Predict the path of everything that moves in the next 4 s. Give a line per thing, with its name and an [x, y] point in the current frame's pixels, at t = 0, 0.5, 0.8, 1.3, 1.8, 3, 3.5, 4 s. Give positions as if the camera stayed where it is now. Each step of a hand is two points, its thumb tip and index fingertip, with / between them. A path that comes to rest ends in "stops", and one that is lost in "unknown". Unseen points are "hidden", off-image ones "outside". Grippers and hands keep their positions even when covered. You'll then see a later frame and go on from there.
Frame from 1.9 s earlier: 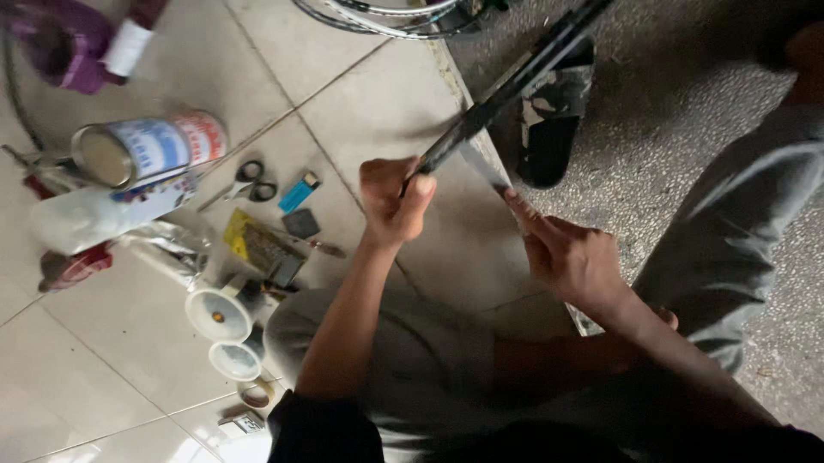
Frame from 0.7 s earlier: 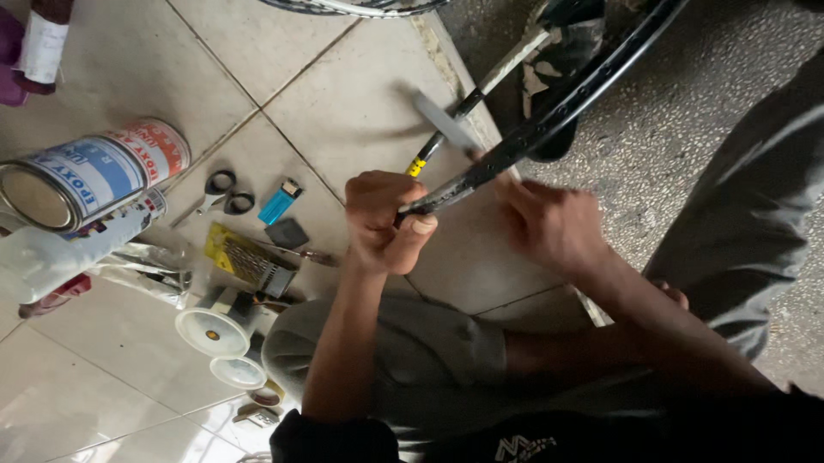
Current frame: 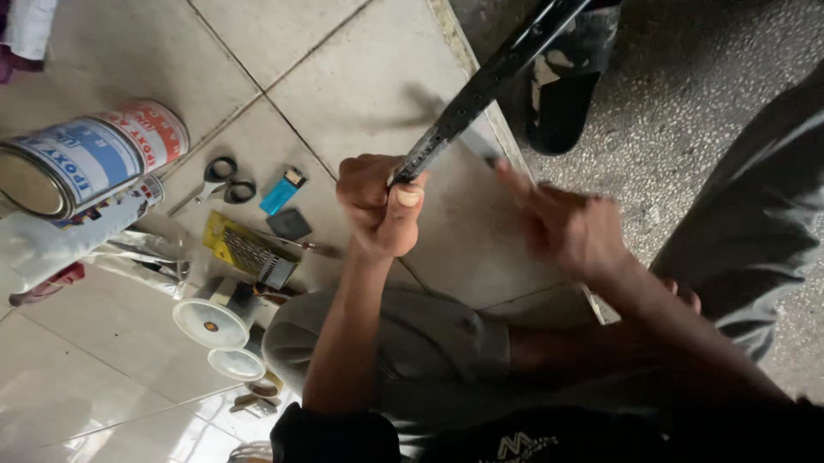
black and yellow unstrung badminton racket: [502, 71] [614, 122] [612, 153] [596, 167] [598, 157] [612, 155] [618, 146] [615, 146]
flat metal hand file: [474, 139] [448, 109] [457, 115] [468, 135] [453, 104] [464, 113] [458, 116] [455, 104]
left hand: [414, 185]/[400, 219] [482, 256]/[434, 259] [518, 271]/[463, 268] [527, 284]/[487, 265] [533, 283]/[490, 264] [544, 281]/[491, 266] [538, 280]/[485, 270] [536, 285]/[483, 269]
right hand: [530, 205]/[499, 171] [521, 199]/[489, 157] [531, 200]/[501, 160] [525, 210]/[497, 171] [512, 215]/[493, 158] [525, 204]/[497, 154] [526, 200]/[497, 160] [522, 194]/[490, 148]

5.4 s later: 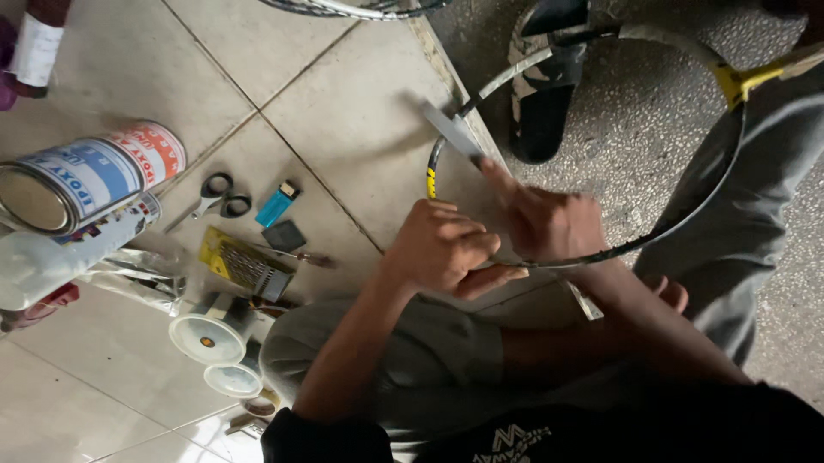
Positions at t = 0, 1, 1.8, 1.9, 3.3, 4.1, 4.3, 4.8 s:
black and yellow unstrung badminton racket: [590, 148] [573, 114] [582, 150] [581, 149] [523, 94] [415, 59] [404, 56] [400, 52]
flat metal hand file: [455, 134] [448, 127] [448, 124] [437, 109] [445, 122] [447, 136] [447, 131] [435, 127]
left hand: [523, 275]/[476, 264] [475, 250]/[429, 261] [515, 278]/[467, 267] [518, 283]/[463, 270] [431, 221]/[399, 244] [334, 159]/[345, 200] [315, 145]/[334, 187] [301, 128]/[327, 176]
right hand: [514, 209]/[485, 166] [514, 215]/[484, 166] [514, 209]/[487, 165] [509, 196]/[478, 153] [505, 191]/[505, 207] [512, 205]/[493, 195] [513, 200]/[486, 168] [510, 196]/[478, 161]

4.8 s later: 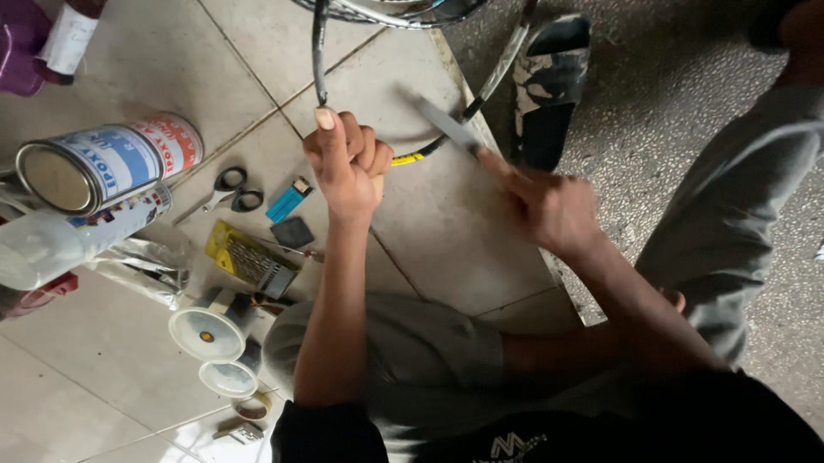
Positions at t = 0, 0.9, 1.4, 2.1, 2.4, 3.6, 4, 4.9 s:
black and yellow unstrung badminton racket: [422, 51] [423, 61] [470, 77] [568, 114] [575, 131] [654, 89] [621, 133] [576, 180]
flat metal hand file: [448, 126] [462, 152] [456, 126] [447, 118] [448, 116] [468, 136] [465, 128] [516, 146]
left hand: [323, 118]/[344, 167] [332, 123]/[357, 169] [401, 169]/[396, 213] [460, 218]/[426, 241] [490, 253]/[438, 250] [496, 232]/[454, 240] [517, 245]/[466, 252] [511, 276]/[475, 266]
right hand: [517, 196]/[488, 160] [516, 213]/[487, 181] [516, 205]/[489, 170] [513, 202]/[482, 166] [511, 202]/[484, 161] [515, 210]/[503, 194] [509, 213]/[538, 204] [568, 223]/[540, 187]

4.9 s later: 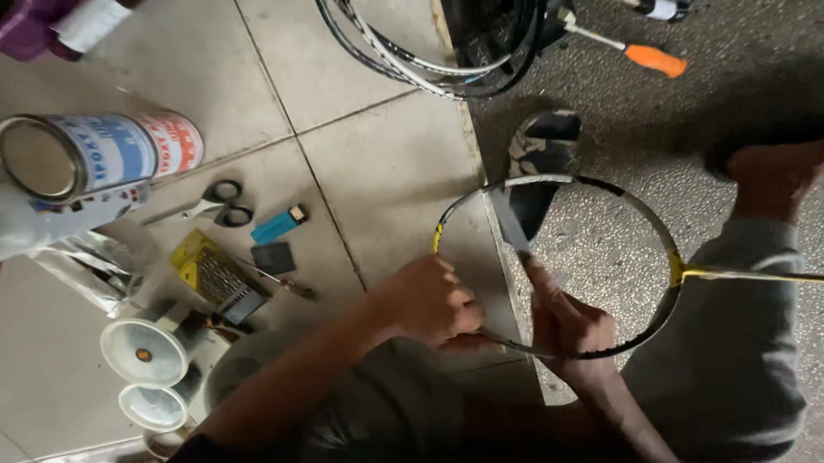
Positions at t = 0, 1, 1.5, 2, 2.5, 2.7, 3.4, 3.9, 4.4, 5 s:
black and yellow unstrung badminton racket: [560, 266] [571, 260] [590, 244] [589, 232] [591, 254] [595, 254] [583, 274] [582, 274] [557, 271] [571, 271]
flat metal hand file: [510, 224] [468, 191] [473, 215] [467, 188] [476, 218] [470, 197] [479, 213] [471, 197] [466, 228] [466, 206]
left hand: [487, 346]/[453, 330] [494, 341]/[462, 335] [499, 342]/[445, 328] [497, 331]/[441, 319] [500, 346]/[443, 335] [503, 349]/[448, 330] [512, 370]/[464, 347] [511, 373]/[469, 347] [496, 357]/[465, 339] [504, 366]/[464, 340]
right hand: [546, 304]/[527, 266] [508, 277]/[491, 236] [509, 285]/[491, 252] [514, 275]/[491, 235] [516, 289]/[496, 257] [511, 283]/[491, 246] [513, 286]/[498, 250] [508, 282]/[490, 243] [500, 298]/[482, 265] [506, 285]/[489, 246]

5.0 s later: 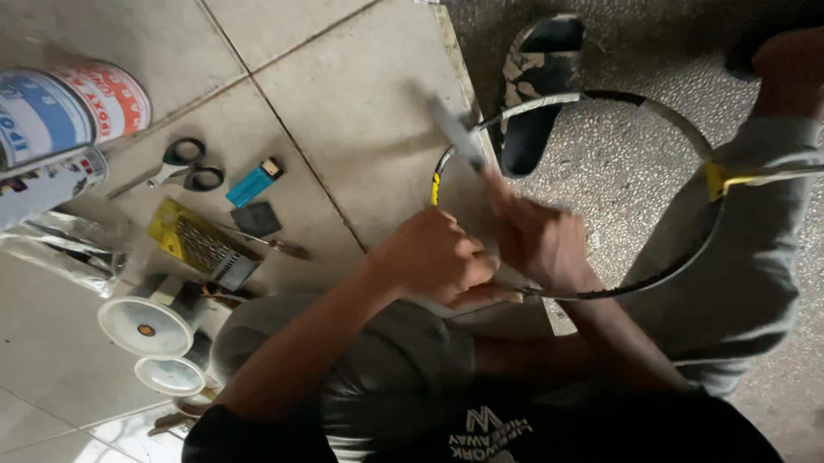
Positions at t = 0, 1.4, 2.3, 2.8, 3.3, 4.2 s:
black and yellow unstrung badminton racket: [577, 195] [430, 62] [425, 72] [434, 75] [473, 94] [517, 120]
left hand: [508, 303]/[465, 281] [325, 109]/[338, 159] [325, 108]/[338, 159] [335, 111]/[341, 160] [404, 162]/[376, 214] [423, 196]/[413, 227]
right hand: [506, 219]/[485, 178] [522, 207]/[498, 171] [515, 193]/[493, 164] [516, 205]/[499, 174] [517, 212]/[492, 175] [502, 219]/[475, 184]

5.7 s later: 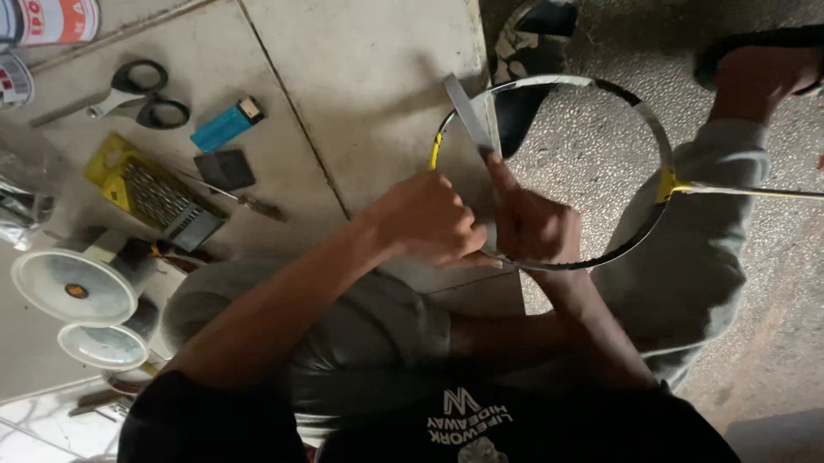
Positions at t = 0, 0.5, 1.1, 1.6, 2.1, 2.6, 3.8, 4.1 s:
black and yellow unstrung badminton racket: [556, 174] [554, 174] [572, 170] [608, 158] [625, 140] [616, 151] [597, 86] [575, 75]
flat metal hand file: [469, 117] [464, 69] [471, 104] [468, 83] [473, 112] [473, 82] [464, 86] [468, 95]
left hand: [486, 261]/[453, 243] [486, 265]/[455, 244] [495, 273]/[458, 246] [506, 269]/[459, 247] [513, 265]/[452, 240] [513, 272]/[453, 242] [481, 190]/[422, 211] [462, 157]/[412, 193]
right hand: [506, 195]/[488, 153] [504, 178]/[488, 130] [508, 197]/[496, 152] [507, 185]/[495, 140] [512, 199]/[495, 155] [510, 185]/[495, 138] [508, 201]/[502, 212] [515, 192]/[496, 145]

